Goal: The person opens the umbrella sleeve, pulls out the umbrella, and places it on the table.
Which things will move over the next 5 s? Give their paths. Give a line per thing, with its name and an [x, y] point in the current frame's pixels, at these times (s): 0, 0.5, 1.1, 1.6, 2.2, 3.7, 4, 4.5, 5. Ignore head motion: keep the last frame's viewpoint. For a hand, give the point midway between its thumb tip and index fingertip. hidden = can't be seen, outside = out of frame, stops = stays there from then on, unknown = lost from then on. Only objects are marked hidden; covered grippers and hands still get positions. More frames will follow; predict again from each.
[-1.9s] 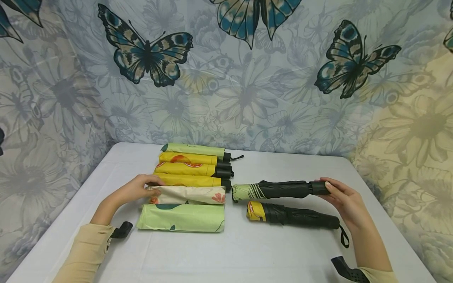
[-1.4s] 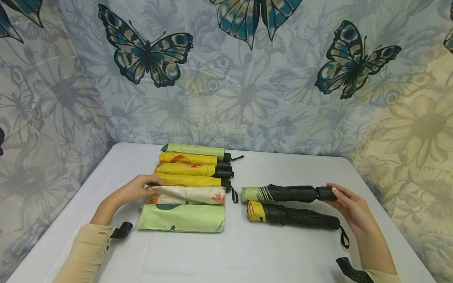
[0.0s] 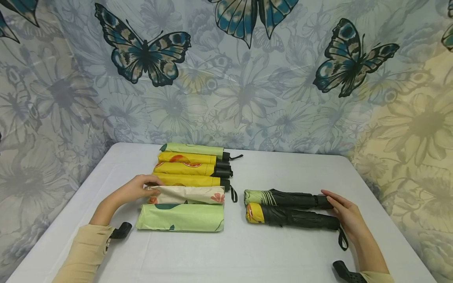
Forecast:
left hand: [168, 192] [168, 192] [169, 188] [169, 176] [169, 178] [168, 180] stops
right hand: [332, 194] [330, 194] [330, 188] [315, 178] [284, 171] [231, 177] [228, 179] [227, 182] [227, 183]

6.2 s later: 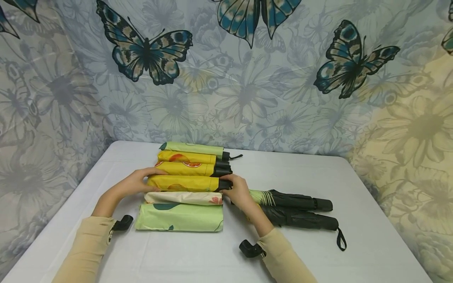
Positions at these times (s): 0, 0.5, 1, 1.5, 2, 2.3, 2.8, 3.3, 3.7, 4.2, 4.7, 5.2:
black and green folded umbrella: [190, 184] [192, 184] [197, 184] [203, 184] [208, 184] [213, 184] [216, 183] [219, 183] [223, 183] [239, 182] [252, 181] [266, 180]
right hand: [226, 186] [226, 186] [232, 185] [239, 184] [245, 184] [251, 184] [254, 182] [256, 182] [261, 182] [278, 178] [292, 174] [307, 173]

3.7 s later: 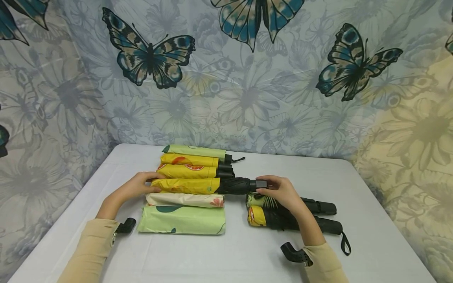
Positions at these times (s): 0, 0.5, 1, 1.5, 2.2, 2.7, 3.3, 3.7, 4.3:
black and green folded umbrella: [225, 186] [241, 185] [254, 184] [268, 183] [284, 184] [286, 186] stops
right hand: [263, 184] [280, 180] [294, 176] [309, 176] [328, 179] [330, 183] [328, 183] stops

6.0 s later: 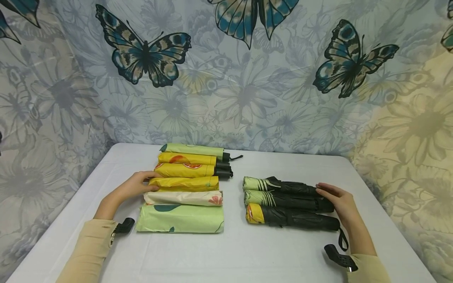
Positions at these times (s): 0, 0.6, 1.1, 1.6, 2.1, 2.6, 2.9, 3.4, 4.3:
left hand: [166, 184] [167, 181] [170, 169] [171, 166] [172, 168] stops
right hand: [325, 186] [320, 177] [299, 168] [269, 164] [248, 165] [238, 166] [233, 167] [230, 172] [227, 176]

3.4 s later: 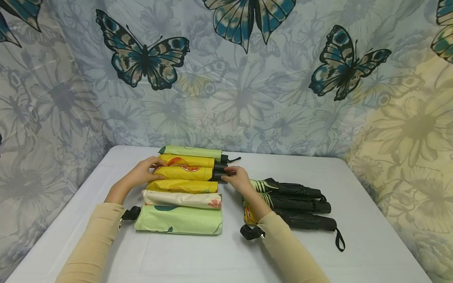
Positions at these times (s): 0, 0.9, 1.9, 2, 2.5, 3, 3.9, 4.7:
black and green folded umbrella: [193, 174] [193, 174] [192, 175] [192, 175] [194, 174] [197, 173] [211, 173] [224, 172]
right hand: [228, 173] [225, 178] [224, 180] [224, 180] [226, 175] [227, 173] [244, 170] [257, 167]

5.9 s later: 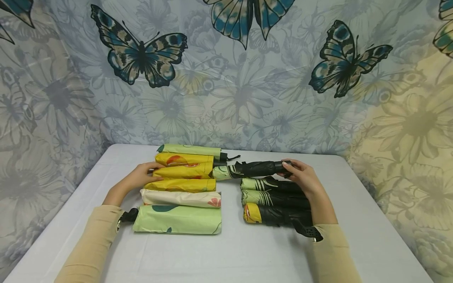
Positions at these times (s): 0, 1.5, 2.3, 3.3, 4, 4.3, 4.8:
black and green folded umbrella: [253, 169] [275, 171] [279, 172] stops
left hand: [170, 174] [169, 174] [169, 174] [169, 174] [170, 173] [170, 171] [169, 165]
right hand: [290, 161] [313, 164] [316, 166] [314, 172] [314, 171] [312, 166] [306, 162]

